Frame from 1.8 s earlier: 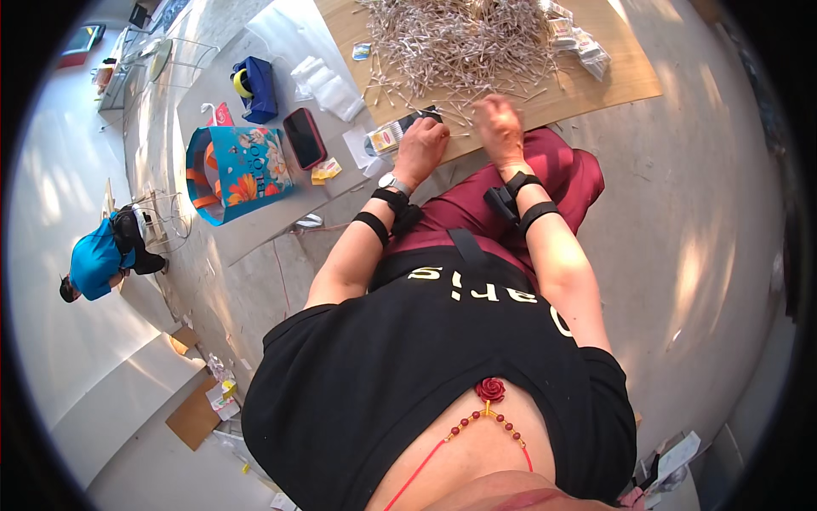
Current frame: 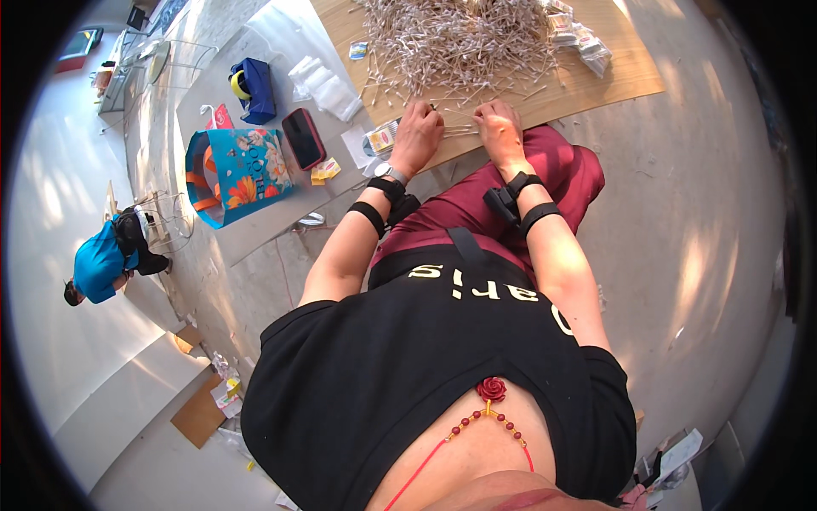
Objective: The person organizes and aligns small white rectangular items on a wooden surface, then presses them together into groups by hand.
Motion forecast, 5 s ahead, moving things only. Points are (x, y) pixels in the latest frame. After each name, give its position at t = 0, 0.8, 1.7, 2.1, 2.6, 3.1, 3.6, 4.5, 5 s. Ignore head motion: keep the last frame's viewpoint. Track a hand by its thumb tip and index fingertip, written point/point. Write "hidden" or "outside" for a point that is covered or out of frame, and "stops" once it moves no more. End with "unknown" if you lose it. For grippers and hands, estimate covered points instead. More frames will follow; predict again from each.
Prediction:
left hand: (441, 128)/(439, 124) (410, 110)/(414, 105) (442, 114)/(441, 113) (444, 106)/(442, 103) (454, 112)/(455, 109) (434, 117)/(435, 111) (434, 116)/(439, 114) (437, 103)/(435, 98) (436, 103)/(434, 100)
right hand: (474, 118)/(478, 114) (474, 117)/(477, 112) (476, 115)/(478, 109) (469, 121)/(470, 114) (468, 123)/(469, 117) (469, 121)/(471, 115) (465, 124)/(467, 119) (471, 109)/(484, 107) (497, 95)/(501, 98)

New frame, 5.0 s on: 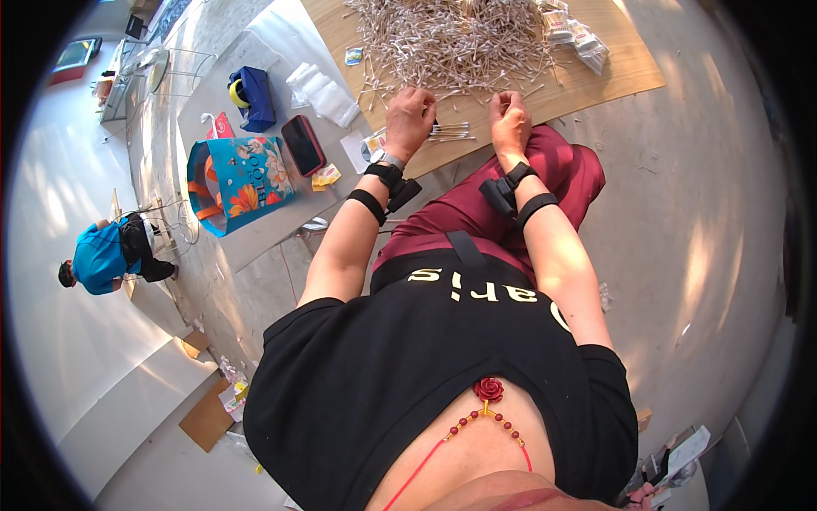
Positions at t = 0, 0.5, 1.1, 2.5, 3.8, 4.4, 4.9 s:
left hand: (433, 106)/(431, 103) (441, 121)/(439, 118) (440, 109)/(438, 104) (432, 111)/(430, 109) (441, 108)/(437, 106) (452, 96)/(453, 90) (459, 87)/(461, 84)
right hand: (494, 96)/(498, 99) (470, 110)/(471, 104) (472, 111)/(476, 103) (469, 112)/(470, 107) (486, 99)/(491, 95) (470, 110)/(471, 105) (470, 112)/(470, 106)

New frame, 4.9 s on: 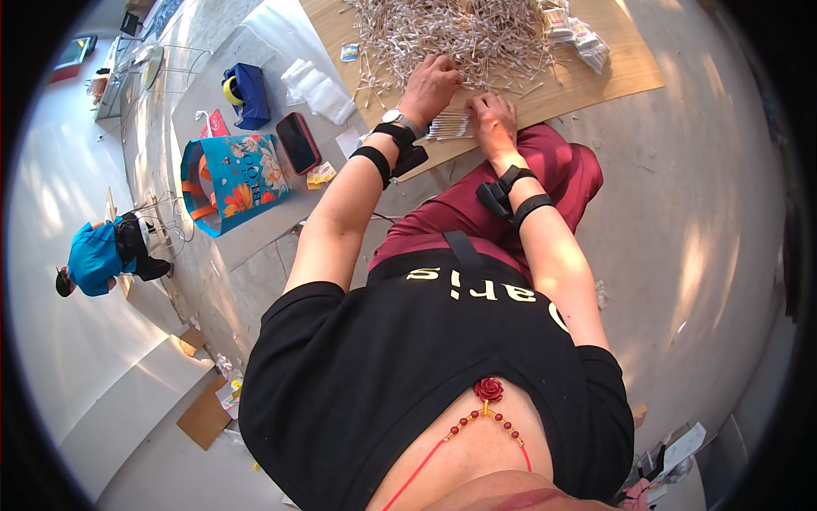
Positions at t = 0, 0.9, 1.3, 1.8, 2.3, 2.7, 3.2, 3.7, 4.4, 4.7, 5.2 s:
left hand: (458, 84)/(459, 82) (453, 132)/(443, 92) (458, 137)/(445, 102) (453, 139)/(421, 99) (457, 140)/(417, 105) (457, 136)/(422, 105) (451, 137)/(419, 107) stops
right hand: (468, 110)/(469, 104) (483, 98)/(486, 96) (483, 100)/(486, 99) (470, 119)/(477, 97) (461, 126)/(477, 91) unknown

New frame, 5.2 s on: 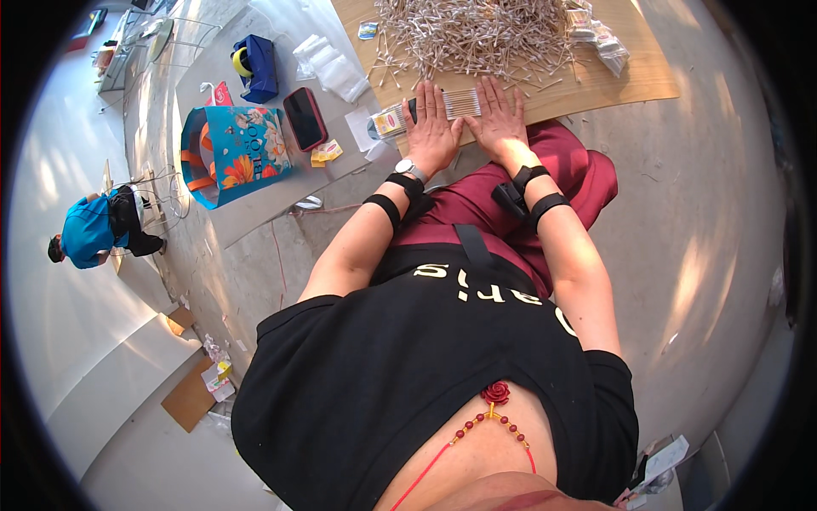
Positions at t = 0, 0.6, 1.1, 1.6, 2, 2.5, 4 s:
bunch of cotton swabs: (460, 103) (460, 103) (459, 103) (458, 103) (459, 105) (454, 107) (434, 108)

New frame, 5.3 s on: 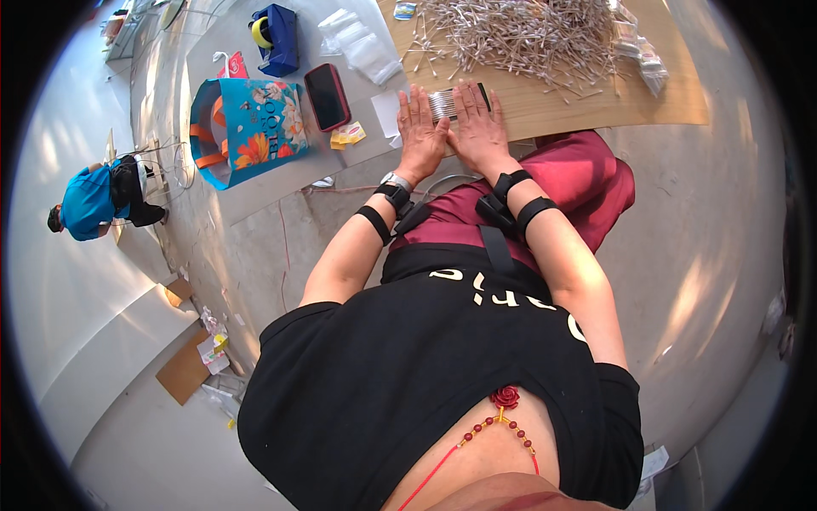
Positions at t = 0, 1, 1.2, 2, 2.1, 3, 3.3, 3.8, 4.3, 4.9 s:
left hand: (447, 122)/(422, 91) (447, 120)/(424, 90) (439, 118)/(424, 90) (436, 115)/(421, 91) (436, 115)/(421, 91) (439, 115)/(417, 90) (442, 115)/(416, 90) (442, 111)/(421, 86) (500, 76)/(497, 65) (499, 76)/(498, 68)
right hand: (446, 128)/(457, 89) (446, 126)/(447, 92) (440, 129)/(445, 92) (436, 126)/(429, 91) (436, 126)/(428, 91) (439, 133)/(443, 90) (442, 125)/(445, 88) (480, 109)/(492, 83) (551, 98)/(559, 95) (553, 96)/(558, 92)

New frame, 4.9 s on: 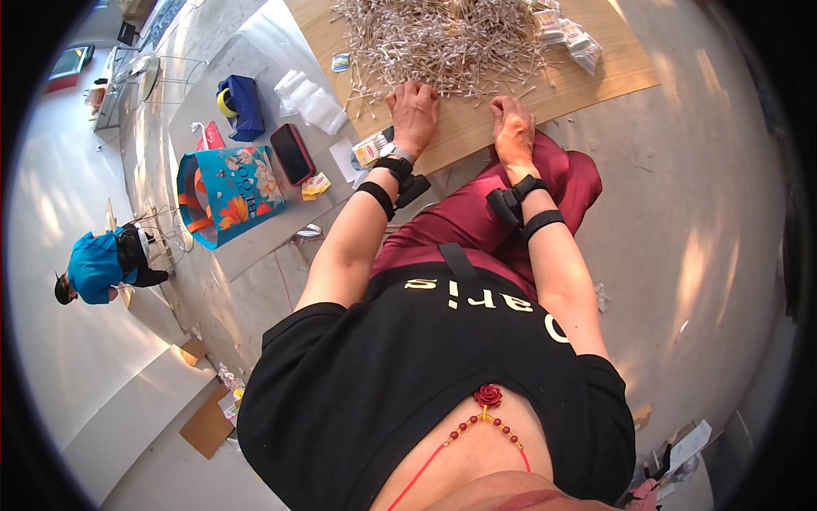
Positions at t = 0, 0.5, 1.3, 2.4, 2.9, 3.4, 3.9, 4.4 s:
left hand: (437, 102)/(434, 95) (436, 114)/(433, 111) (434, 94)/(436, 88) (443, 121)/(442, 118) (431, 108)/(428, 103) (441, 119)/(437, 115) (442, 101)/(435, 95) (425, 116)/(419, 114)
right hand: (490, 106)/(494, 102) (485, 110)/(488, 104) (472, 108)/(466, 97) (462, 117)/(464, 110) (461, 102)/(463, 96) (471, 119)/(468, 113) (476, 85)/(475, 76) (478, 97)/(479, 92)

